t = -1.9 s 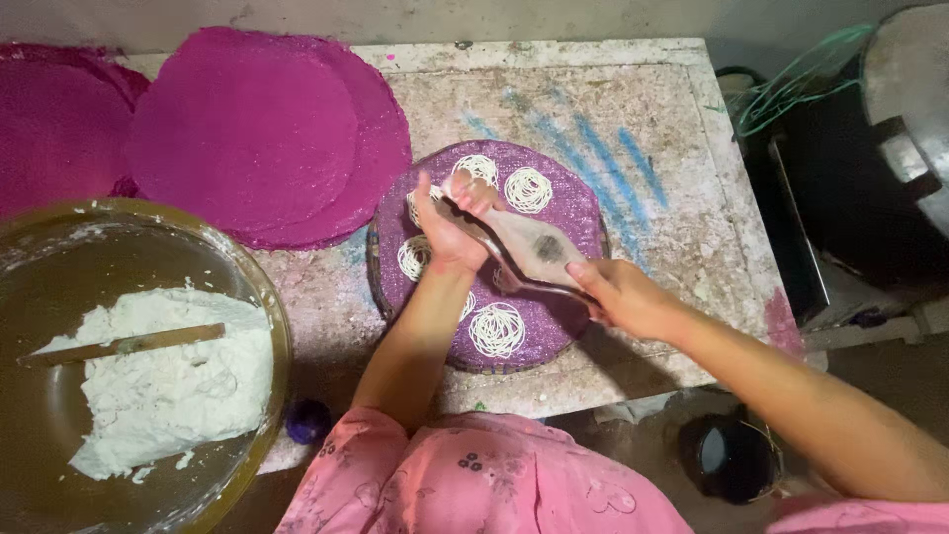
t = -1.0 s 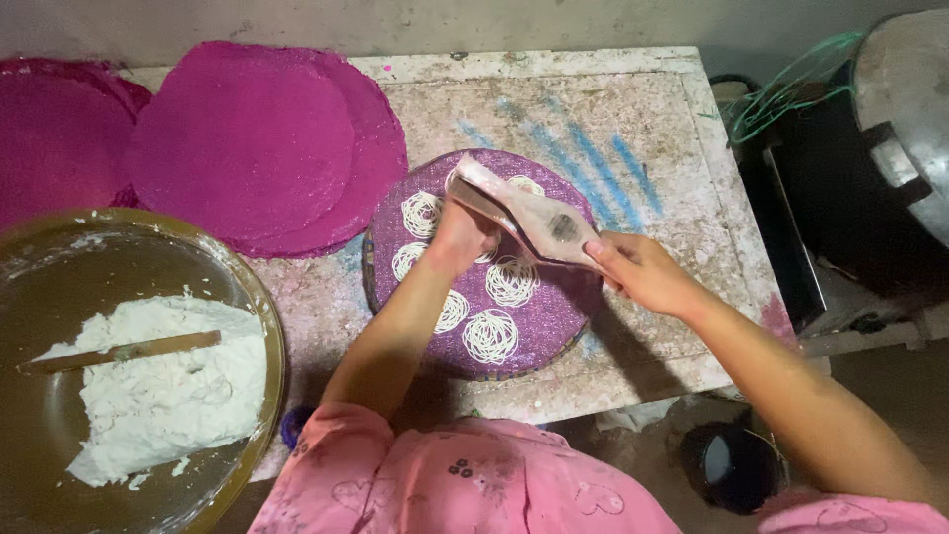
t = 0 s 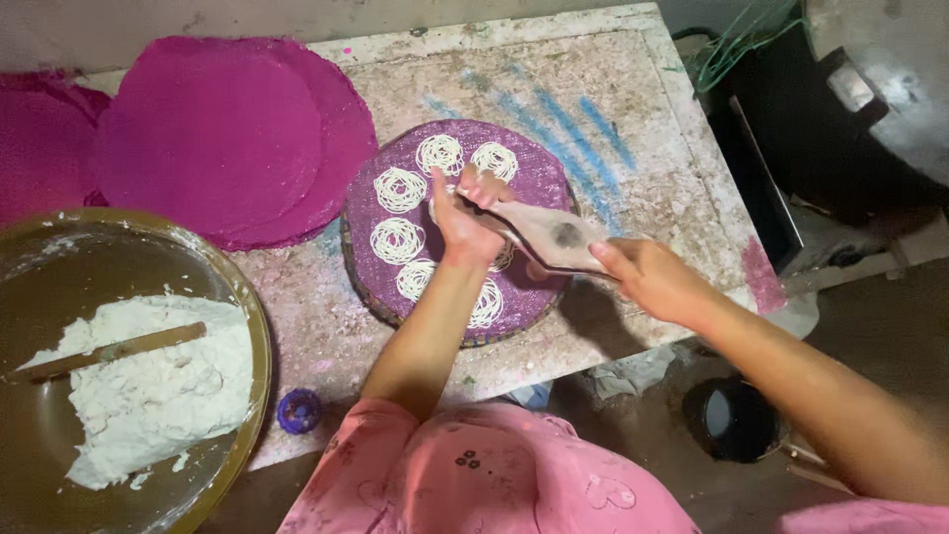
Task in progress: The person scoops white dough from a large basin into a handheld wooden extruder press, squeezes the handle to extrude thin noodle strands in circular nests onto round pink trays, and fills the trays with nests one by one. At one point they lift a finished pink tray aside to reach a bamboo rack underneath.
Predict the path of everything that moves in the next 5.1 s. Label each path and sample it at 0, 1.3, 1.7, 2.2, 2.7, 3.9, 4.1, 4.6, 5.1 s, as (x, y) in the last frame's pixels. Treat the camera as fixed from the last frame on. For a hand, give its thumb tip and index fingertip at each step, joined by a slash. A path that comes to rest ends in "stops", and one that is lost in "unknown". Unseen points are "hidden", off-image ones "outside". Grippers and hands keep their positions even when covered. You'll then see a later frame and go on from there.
wooden noodle press: (552, 240) (587, 232) (616, 220) (510, 285) (266, 504) (106, 407) (110, 404) outside outside
flat wooden spatula: (111, 352) (111, 352) (111, 352) (111, 352) (111, 352) (111, 352) (111, 352) (117, 315) (102, 336)
left hand: (428, 167)/(461, 192) (519, 231)/(535, 241) (527, 274)/(539, 231) (468, 337)/(485, 262) (256, 469)/(272, 441) (138, 473)/(145, 456) (137, 465)/(138, 447) outside outside
right hand: (597, 248)/(602, 271) (627, 253)/(631, 280) (666, 261)/(644, 285) (563, 333)/(569, 300) (294, 466)/(338, 396) (121, 381)/(25, 432) (93, 395)/outside (117, 334)/(90, 321) (101, 372)/(109, 361)

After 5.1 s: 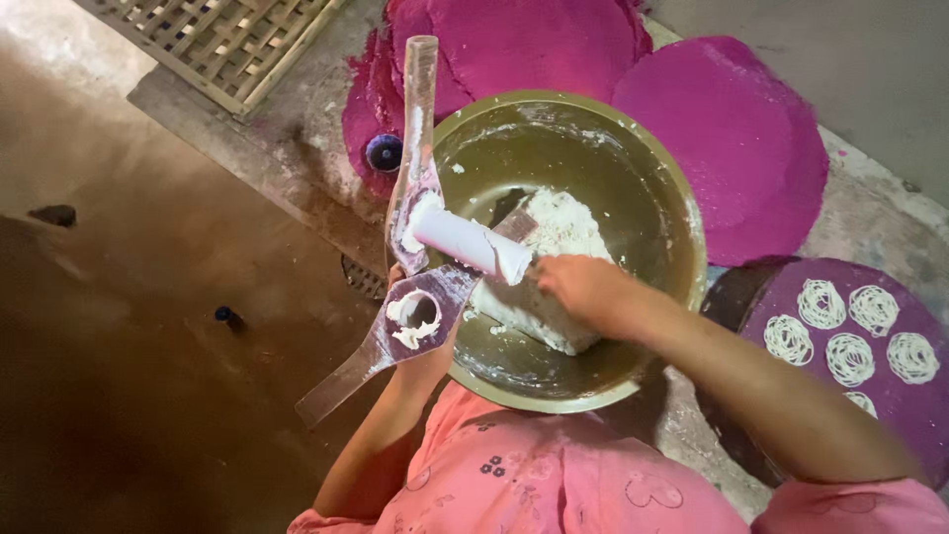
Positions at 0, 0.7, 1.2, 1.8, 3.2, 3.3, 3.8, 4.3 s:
wooden noodle press: (420, 277) (419, 257) (553, 278) (499, 202) (541, 266) (545, 273) (515, 257) (484, 199)
flat wooden spatula: (516, 230) (523, 338) (583, 286) (561, 274) (584, 276) (579, 276) (552, 274) (535, 278)
left hand: (462, 299)/(461, 278) (460, 279)/(448, 254) (561, 300)/(567, 254) (529, 208)/(521, 171) (558, 305)/(573, 241) (564, 310)/(576, 252) (533, 273)/(548, 221) (509, 232)/(504, 167)
right hand: (547, 281)/(546, 272) (549, 345)/(535, 335) (621, 332)/(617, 318) (608, 318)/(600, 274) (672, 321)/(645, 310) (615, 335)/(603, 312) (615, 343)/(599, 306) (584, 323)/(570, 269)

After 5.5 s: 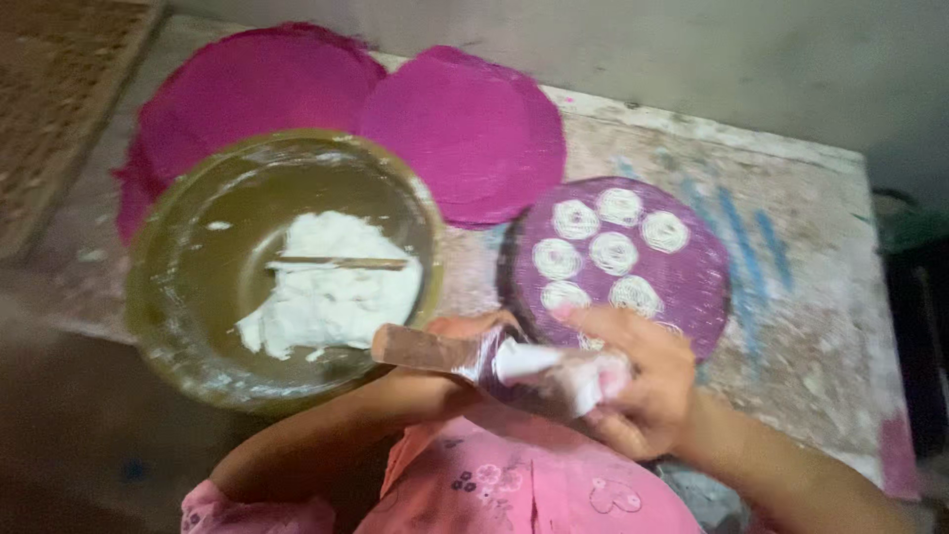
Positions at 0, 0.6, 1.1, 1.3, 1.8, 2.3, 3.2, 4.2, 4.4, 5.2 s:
wooden noodle press: (526, 371) (682, 337) (896, 355) (847, 357) (816, 361) (686, 368) (696, 335) (716, 314) (719, 305) (859, 410)
round woven tray with purple mesh: (620, 274) (620, 274) (609, 289) (605, 291) (618, 292) (615, 300) stops
left hand: (508, 392)/(524, 350) (606, 354)/(595, 272) (513, 308)/(498, 271) (518, 249)/(519, 225) (541, 307)/(568, 280) (610, 234)/(674, 240) (617, 238)/(624, 243) (642, 271)/(660, 302) (635, 304)/(632, 287) (504, 214)/(502, 189)
right hand: (588, 401)/(584, 382) (746, 445)/(661, 372) (860, 452)/(821, 372) (830, 451)/(791, 382) (808, 450)/(774, 393) (771, 433)/(689, 425) (755, 371)/(728, 423) (771, 355)/(744, 388) (764, 348)/(735, 372) (866, 470)/(806, 409)

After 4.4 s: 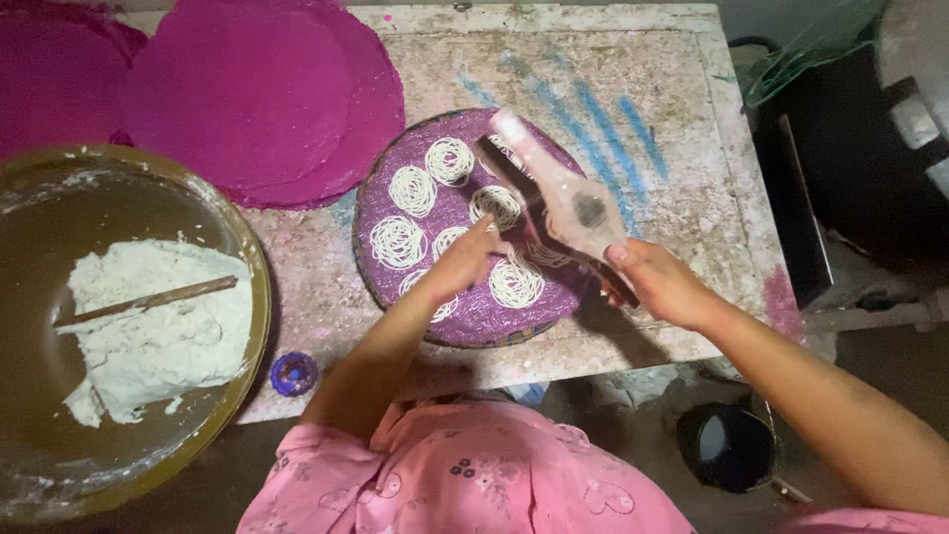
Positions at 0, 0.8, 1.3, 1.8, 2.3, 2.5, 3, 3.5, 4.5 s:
wooden noodle press: (571, 212) (721, 275) (794, 391) (754, 319) (705, 289) (601, 267) (459, 241) (448, 231) (485, 200)
round pink mesh sheet: (237, 95) (234, 90) (241, 82) (464, 174) (476, 217) stops
left hand: (498, 232)/(499, 212) (322, 174)/(309, 144) (270, 65)/(279, 66) (493, 258)/(505, 245) (512, 331)/(519, 303) (473, 247)/(476, 200) (305, 165)/(349, 175) (305, 160)/(345, 170) (417, 251)/(411, 227)
right hand: (615, 248)/(602, 276) (729, 332)/(681, 286) (819, 417)/(780, 352) (745, 384)/(702, 325) (707, 358)/(667, 312) (645, 311)/(588, 320) (512, 259)/(531, 304) (492, 251)/(513, 286) (523, 231)/(524, 250)

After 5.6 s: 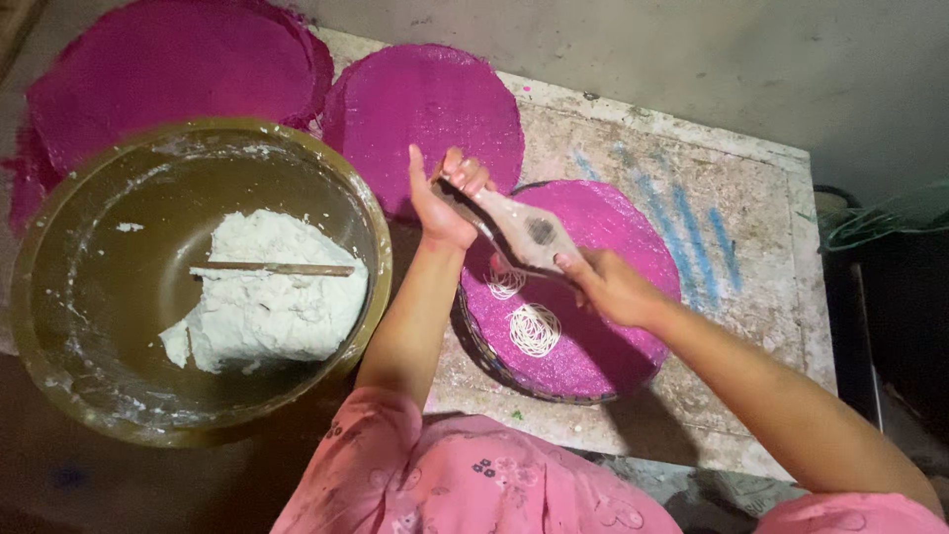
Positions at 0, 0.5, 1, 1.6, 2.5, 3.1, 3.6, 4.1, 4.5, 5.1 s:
wooden noodle press: (529, 234) (541, 227) (567, 213) (556, 200) (571, 187) (599, 172) (621, 221) (405, 500) (200, 373) (261, 303)
left hand: (410, 146)/(446, 177) (445, 158)/(489, 165) (495, 251)/(481, 213) (453, 109)/(479, 143) (483, 118)/(512, 133) (537, 180)/(527, 158) (544, 257)/(552, 190) (412, 470)/(410, 461) (148, 382)/(181, 365) (251, 357)/(264, 357)
right hand: (564, 256)/(569, 284) (577, 250)/(577, 267) (599, 242)/(592, 257) (591, 216)/(592, 236) (607, 209)/(615, 232) (626, 205)/(623, 236) (635, 281)/(622, 272) (471, 492)/(492, 431) (384, 422)/(398, 378) (270, 358)/(251, 313)

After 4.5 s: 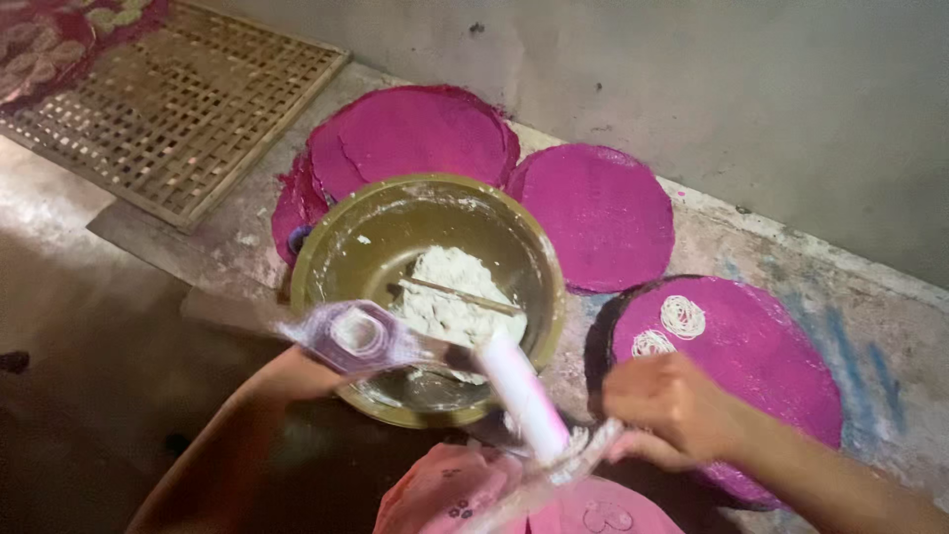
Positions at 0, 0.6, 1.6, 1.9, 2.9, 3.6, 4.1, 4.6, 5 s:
wooden noodle press: (437, 371) (450, 330) (422, 295) (383, 287) (335, 287) (331, 283) (398, 298) (420, 287) (436, 298)
flat wooden spatula: (460, 295) (460, 295) (476, 300) (481, 301) hidden hidden (508, 327) (498, 318) (469, 326)
left hand: (382, 369)/(399, 363) (434, 374)/(440, 377) (443, 311)/(423, 266) (405, 298)/(388, 269) (365, 295)/(346, 276) (362, 295)/(336, 270) (416, 320)/(403, 264) (428, 325)/(429, 288) (450, 333)/(456, 289)
right hand: (607, 453)/(612, 419) (511, 372)/(517, 330) (480, 313)/(446, 291) (494, 302)/(458, 281) (429, 361)/(432, 359) (426, 356)/(424, 346) (518, 320)/(519, 329) (548, 335)/(511, 309) (494, 320)/(485, 302)

